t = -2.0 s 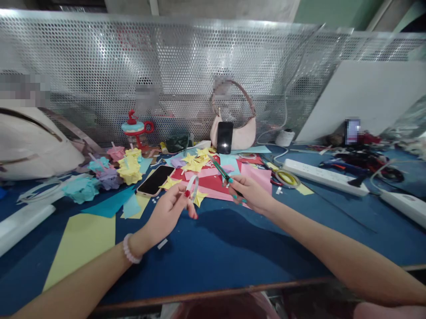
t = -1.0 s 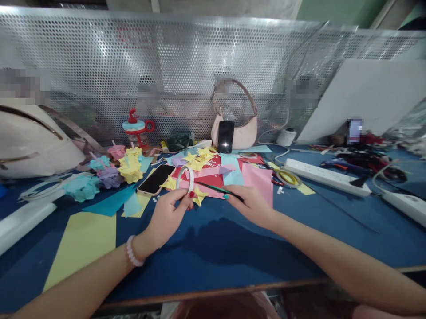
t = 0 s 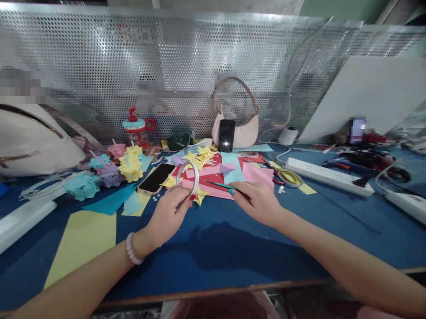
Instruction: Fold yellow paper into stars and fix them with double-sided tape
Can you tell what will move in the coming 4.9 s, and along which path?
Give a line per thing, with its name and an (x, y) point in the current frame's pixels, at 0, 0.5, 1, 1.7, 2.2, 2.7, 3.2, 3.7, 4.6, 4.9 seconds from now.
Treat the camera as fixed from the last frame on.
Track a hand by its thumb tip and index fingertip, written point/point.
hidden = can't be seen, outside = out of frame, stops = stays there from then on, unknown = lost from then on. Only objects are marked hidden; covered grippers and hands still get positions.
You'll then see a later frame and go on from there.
white double-sided tape roll: (187, 180) (186, 176) (178, 170) (203, 207) (202, 207) (204, 209) (210, 247) (217, 239) stops
green craft knife: (223, 187) (222, 184) (224, 176) (234, 179) stops
left hand: (190, 195)/(189, 208) (187, 192)/(189, 199) (182, 189)/(183, 198) (217, 229)/(212, 229) (218, 229)/(210, 229) (211, 224)/(206, 233) (211, 255)/(201, 262) (194, 204)/(191, 212) (195, 201)/(192, 202) (192, 196)/(192, 195)
right hand: (233, 190)/(226, 190) (234, 189)/(229, 190) (232, 182)/(231, 182) (218, 210)/(214, 209) (219, 209)/(217, 202) (227, 200)/(226, 204) (233, 184)/(233, 186) (219, 193)/(215, 186) (211, 195)/(206, 185) (213, 194)/(207, 185)

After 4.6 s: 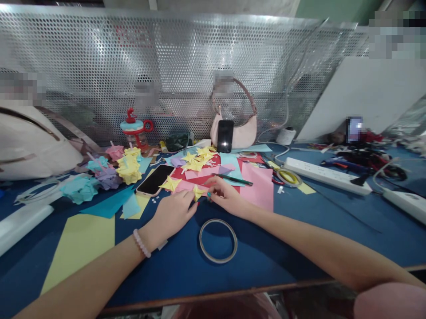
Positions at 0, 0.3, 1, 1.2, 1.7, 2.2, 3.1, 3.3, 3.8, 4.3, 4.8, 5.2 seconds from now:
yellow folded paper star: (198, 192) (201, 192) (214, 194) (214, 198) (212, 198) (211, 201) (208, 209) (209, 209) (210, 211) (209, 210) (211, 214) (213, 209)
left hand: (195, 203)/(193, 204) (192, 198)/(192, 197) (200, 198)/(203, 205) (205, 203)/(203, 220) (206, 218)/(202, 227) (206, 219)/(203, 225) (199, 222)/(196, 232) (199, 224)/(198, 232) (200, 224)/(200, 234) (200, 222)/(198, 234) (203, 229)/(202, 238) (210, 228)/(204, 236)
right hand: (211, 197)/(206, 187) (214, 195)/(207, 186) (218, 210)/(212, 213) (217, 218)/(215, 223) (215, 221)/(215, 223) (216, 223)/(215, 225) (212, 215)/(210, 220) (212, 216)/(211, 222) (212, 216)/(210, 221) (213, 216)/(209, 221) (211, 220)/(212, 217) (212, 219)/(214, 207)

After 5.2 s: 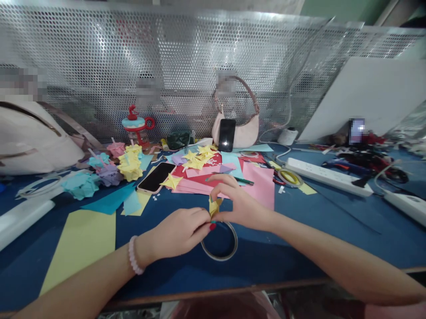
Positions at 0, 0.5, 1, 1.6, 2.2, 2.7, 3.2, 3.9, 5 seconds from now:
white double-sided tape roll: (219, 239) (219, 239) (218, 239) (212, 205) (199, 185) (183, 179) stops
green craft knife: (241, 180) (241, 180) (241, 180) (241, 180) (233, 179) (216, 182) stops
yellow folded paper star: (214, 206) (197, 199) (194, 195) stops
left hand: (210, 226)/(204, 234) (190, 202)/(185, 212) (189, 193)/(183, 206) (204, 209)/(203, 222) (198, 199)/(198, 204) (188, 191)/(190, 196) (187, 191)/(189, 195) (186, 191)/(189, 188) (185, 188)/(190, 184)
right hand: (212, 217)/(215, 205) (217, 203)/(215, 200) (225, 221)/(218, 219) (225, 185)/(221, 187) (235, 183)/(234, 182) (224, 187)/(218, 187) (224, 190)/(219, 188) stops

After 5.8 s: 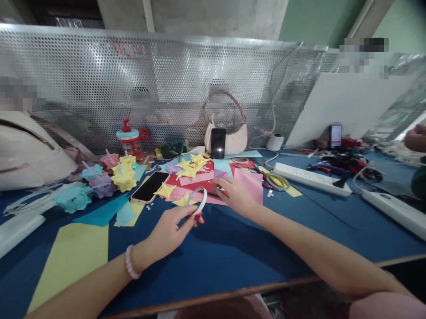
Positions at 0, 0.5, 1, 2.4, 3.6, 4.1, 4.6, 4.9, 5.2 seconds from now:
white double-sided tape roll: (197, 203) (201, 216) (234, 229) (233, 237) (232, 236) (227, 224) (228, 204) (221, 209) (218, 218)
left hand: (196, 215)/(202, 221) (206, 226)/(207, 229) (177, 173)/(178, 174) unknown
right hand: (217, 190)/(213, 186) (211, 212)/(202, 210) (224, 208)/(218, 209) (216, 221)/(211, 219) (217, 222)/(210, 220) (218, 208)/(213, 207) (232, 202)/(216, 189) (222, 209)/(208, 202) (221, 212)/(208, 208)

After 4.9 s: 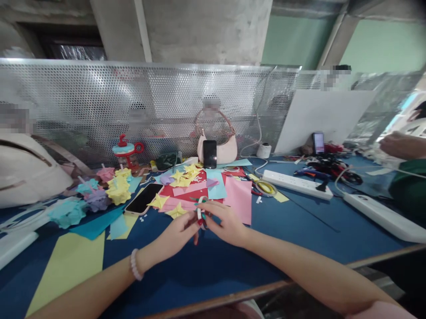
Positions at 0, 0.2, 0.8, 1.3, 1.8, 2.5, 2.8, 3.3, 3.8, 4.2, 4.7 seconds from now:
white double-sided tape roll: (201, 214) (198, 224) (183, 229) (184, 229) (184, 229) (186, 229) (192, 228) (208, 240) (206, 257) stops
yellow folded paper star: (177, 212) (177, 212) (177, 212) (177, 212) (177, 212) (177, 212) (177, 212) (177, 212) (182, 211) (184, 210) (200, 225)
left hand: (201, 221)/(202, 228) (201, 228)/(202, 238) (204, 237)/(202, 249) (203, 238)/(199, 252) (203, 238)/(199, 251) (205, 239)/(203, 248) (199, 239)/(197, 253) (206, 253)/(207, 248) (182, 215)/(182, 216) (184, 211)/(189, 207) (195, 222)/(200, 222)
right hand: (207, 216)/(194, 209) (206, 219)/(194, 216) (200, 226)/(198, 222) (200, 226)/(198, 226) (200, 228)/(199, 225) (203, 224)/(203, 225) (207, 218)/(206, 221) (218, 194)/(217, 192) (211, 203)/(209, 197) (210, 205)/(207, 197) (206, 217)/(205, 202)

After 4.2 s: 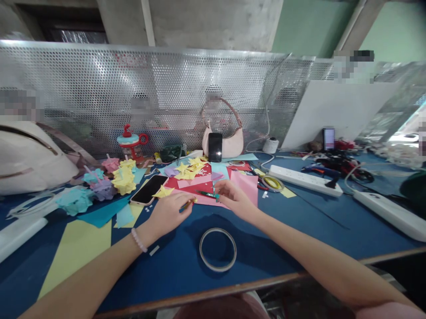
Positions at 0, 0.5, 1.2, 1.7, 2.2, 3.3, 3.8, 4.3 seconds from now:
yellow folded paper star: (192, 201) (209, 217) (208, 200) (202, 192) (215, 212) stops
left hand: (191, 203)/(196, 199) (202, 214)/(208, 214) (209, 213)/(217, 221) (207, 212)/(210, 216) (202, 220)/(204, 227) (201, 222)/(201, 232) stops
right hand: (218, 198)/(215, 190) (215, 210)/(214, 194) (217, 220)/(211, 222) (221, 210)/(212, 203) (214, 205)/(220, 173) (212, 216)/(209, 219) (211, 216)/(208, 219) (211, 217)/(208, 215)

